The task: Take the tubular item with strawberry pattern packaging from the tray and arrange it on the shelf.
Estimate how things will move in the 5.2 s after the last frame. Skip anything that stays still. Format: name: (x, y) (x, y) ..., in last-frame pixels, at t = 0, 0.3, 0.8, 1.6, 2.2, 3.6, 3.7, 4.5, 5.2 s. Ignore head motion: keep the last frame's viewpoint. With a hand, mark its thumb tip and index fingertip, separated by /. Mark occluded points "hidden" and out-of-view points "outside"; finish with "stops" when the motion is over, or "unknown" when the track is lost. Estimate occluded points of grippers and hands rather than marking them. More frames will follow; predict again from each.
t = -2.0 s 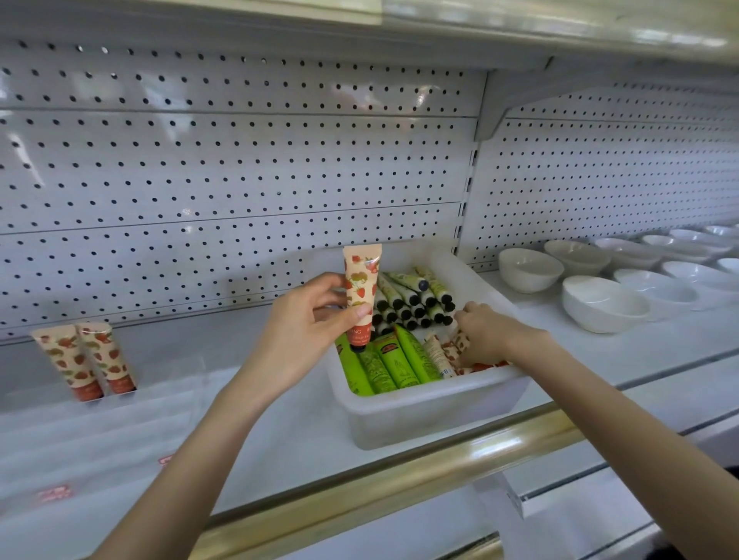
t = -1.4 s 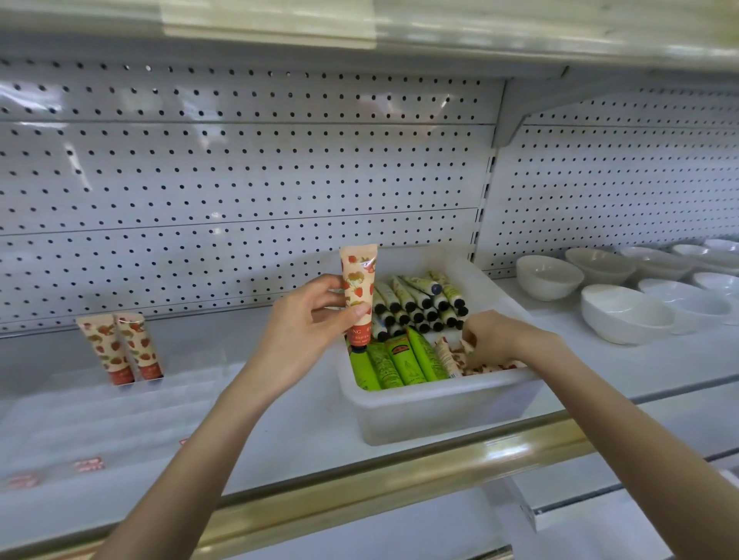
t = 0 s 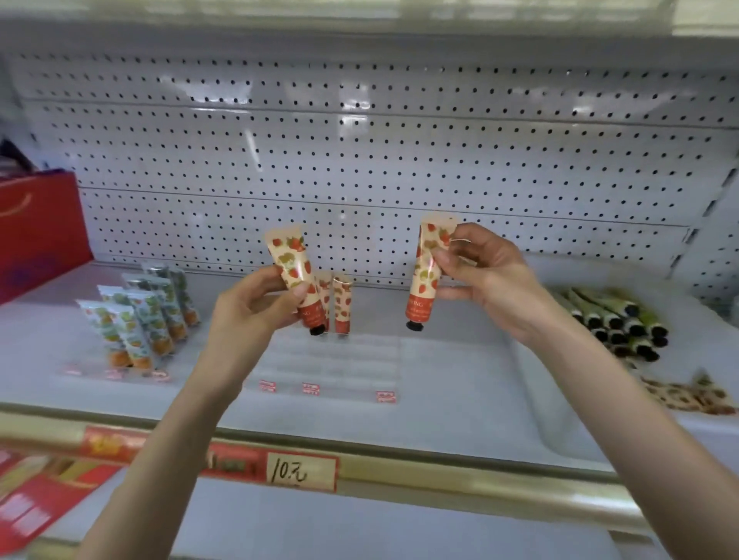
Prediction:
strawberry pattern tube: (298, 281) (258, 279) (303, 298) (318, 313) stops
strawberry pattern tube: (427, 272) (357, 292) (347, 299) (342, 313) stops
left hand: (305, 284)/(306, 270) (261, 285)/(258, 270) (309, 303)/(304, 290) (319, 318)/(319, 303) (309, 312)/(306, 297) (416, 321)/(411, 269) (441, 321)/(432, 269) (625, 345)/(572, 296) (616, 338)/(585, 302)
right hand: (432, 255)/(438, 245) (360, 279)/(365, 270) (351, 289)/(357, 280) (339, 310)/(347, 298) (342, 310)/(351, 297) (520, 327)/(543, 293) (551, 321)/(567, 290) (647, 374)/(624, 341) (636, 402)/(632, 369)

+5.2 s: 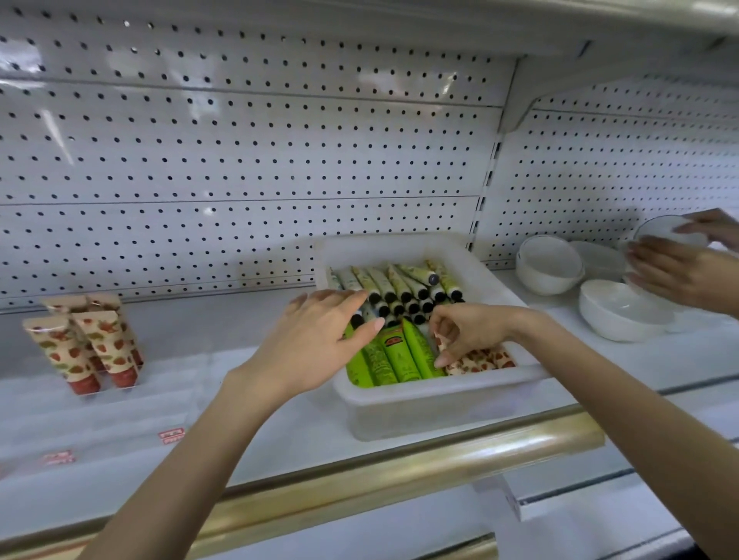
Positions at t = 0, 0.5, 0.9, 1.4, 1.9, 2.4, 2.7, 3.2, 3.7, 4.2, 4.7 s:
strawberry pattern tube: (450, 356) (443, 342) (391, 297) (383, 300) (382, 304) (376, 300) (379, 296) (358, 279) (249, 313) outside outside
strawberry pattern tube: hidden hidden (451, 355) (451, 355) (451, 355) (448, 355) (451, 353) (444, 306) (359, 314) (84, 358) outside
left hand: (383, 319)/(373, 284) (371, 311)/(368, 285) (400, 315)/(404, 315) (396, 314)/(393, 305) (394, 317)/(394, 299) (389, 312)/(388, 295) (395, 308)/(390, 292) (385, 288)/(367, 271) (265, 312)/(253, 286) (38, 334)/(16, 306) outside
right hand: (433, 367)/(430, 336) (440, 347)/(425, 332) (395, 284)/(391, 272) (418, 254)/(403, 260) (454, 371)/(446, 332) (455, 373)/(435, 341) (454, 380)/(441, 347) (430, 311)/(412, 271) (355, 298)/(342, 254) (176, 328)/(181, 286) (44, 354)/(80, 309)

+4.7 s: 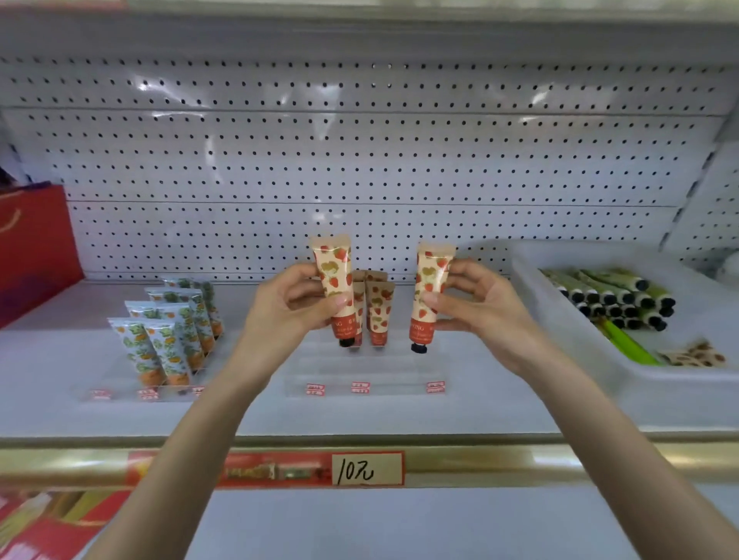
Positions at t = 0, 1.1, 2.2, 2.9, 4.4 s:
strawberry pattern tube: (337, 290) (352, 328) stops
strawberry pattern tube: (428, 297) (378, 325) stops
left hand: (348, 297)/(339, 272) (358, 336)/(351, 315) (321, 297)/(314, 286) (389, 296)/(374, 238) (656, 298)/(604, 267)
right hand: (427, 299)/(426, 273) (374, 329)/(385, 311) (395, 305)/(401, 293) (470, 298)/(482, 256) (692, 377)/(651, 341)

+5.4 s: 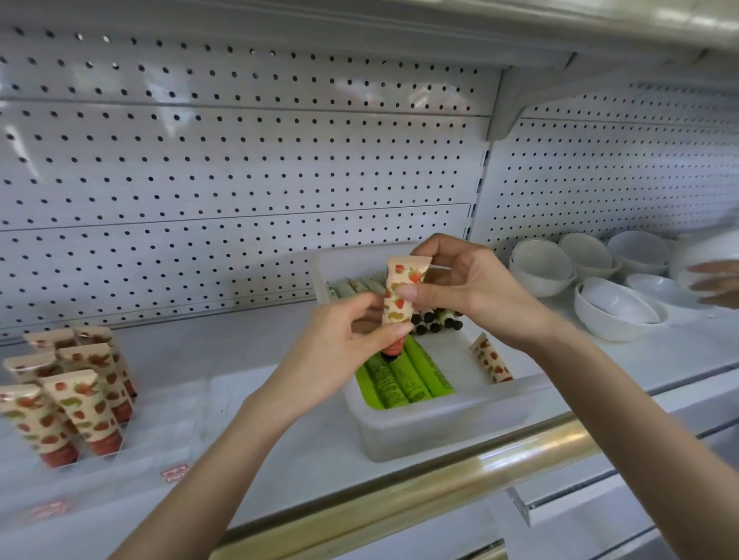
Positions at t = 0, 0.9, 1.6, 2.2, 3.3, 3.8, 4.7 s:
strawberry pattern tube: (400, 305) (395, 317) (367, 298) (365, 302) outside outside (14, 458)
strawberry pattern tube: (491, 359) (491, 359) (469, 367) (466, 332) outside outside (15, 464)
left hand: (410, 326)/(412, 313) (406, 337)/(402, 315) (385, 317)/(378, 297) (383, 319)/(376, 300) outside outside (23, 477)/(14, 444)
right hand: (401, 295)/(411, 276) (484, 379)/(457, 335) (474, 376)/(466, 360) (442, 327)/(434, 311) (88, 352)/(100, 330) (69, 431)/(89, 401) (54, 460)/(72, 426)

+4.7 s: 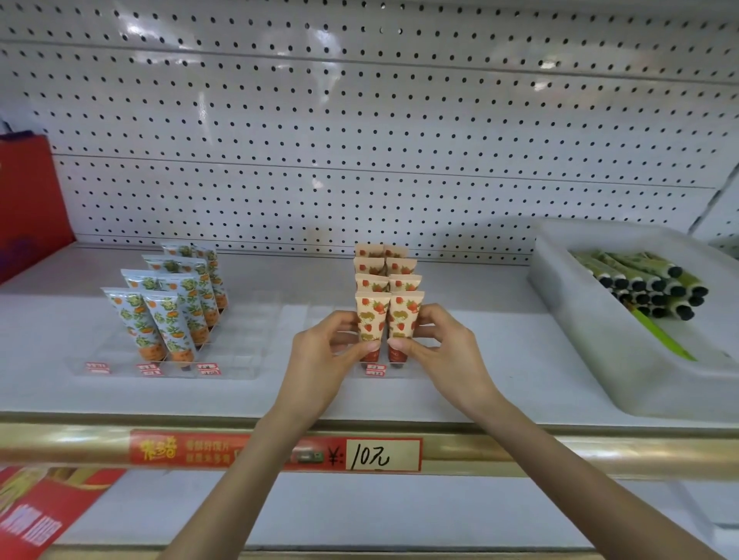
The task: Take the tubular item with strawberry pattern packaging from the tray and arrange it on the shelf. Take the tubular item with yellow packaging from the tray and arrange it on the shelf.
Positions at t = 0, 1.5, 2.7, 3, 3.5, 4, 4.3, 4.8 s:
yellow tube: hidden hidden (655, 264) (655, 264) (647, 261) (641, 223) (643, 200) (631, 197)
left hand: (375, 340)/(370, 316) (450, 235)/(433, 187) (653, 250)/(615, 219) (638, 248)/(604, 222) (618, 242)/(589, 220) (625, 229)/(604, 223) (645, 207)/(645, 206) (630, 188)/(631, 192)
right hand: (391, 335)/(403, 314) (613, 270)/(628, 222) (699, 258)/(685, 230) (667, 244)/(657, 226) (644, 267)/(655, 271) (641, 240)/(644, 236) (629, 238)/(635, 230) (648, 219)/(639, 221)

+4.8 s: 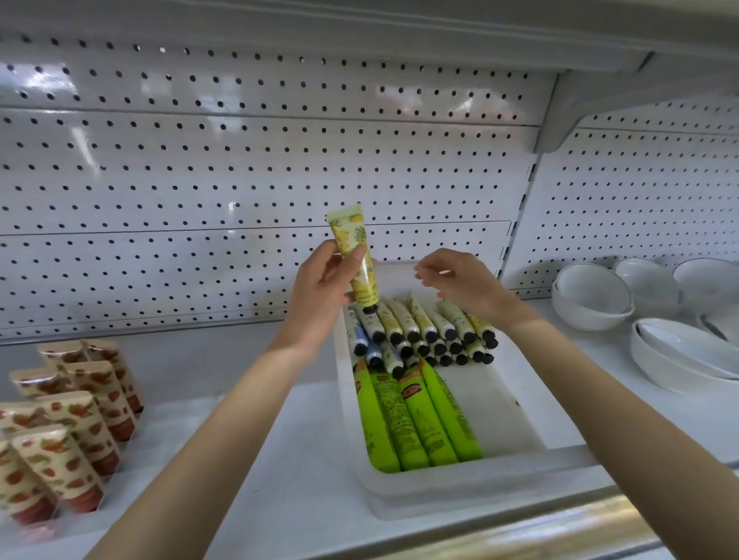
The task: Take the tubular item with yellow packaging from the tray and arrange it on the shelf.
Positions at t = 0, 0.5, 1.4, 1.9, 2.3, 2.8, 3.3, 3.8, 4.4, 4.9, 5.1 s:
yellow tube: (356, 259) (347, 277) (336, 287) (249, 335) (101, 373) outside outside outside outside outside outside
yellow tube: (479, 324) (475, 318) (438, 274) (349, 323) (197, 388) outside outside outside hidden outside outside
left hand: (359, 246)/(367, 249) (349, 266)/(357, 265) (338, 274)/(344, 276) (251, 312)/(255, 305) (109, 337)/(121, 314) outside outside outside outside outside outside
right hand: (420, 268)/(415, 270) (476, 313)/(470, 300) (418, 287)/(427, 270) (331, 302)/(332, 298) (219, 339)/(222, 313) outside outside outside outside outside outside

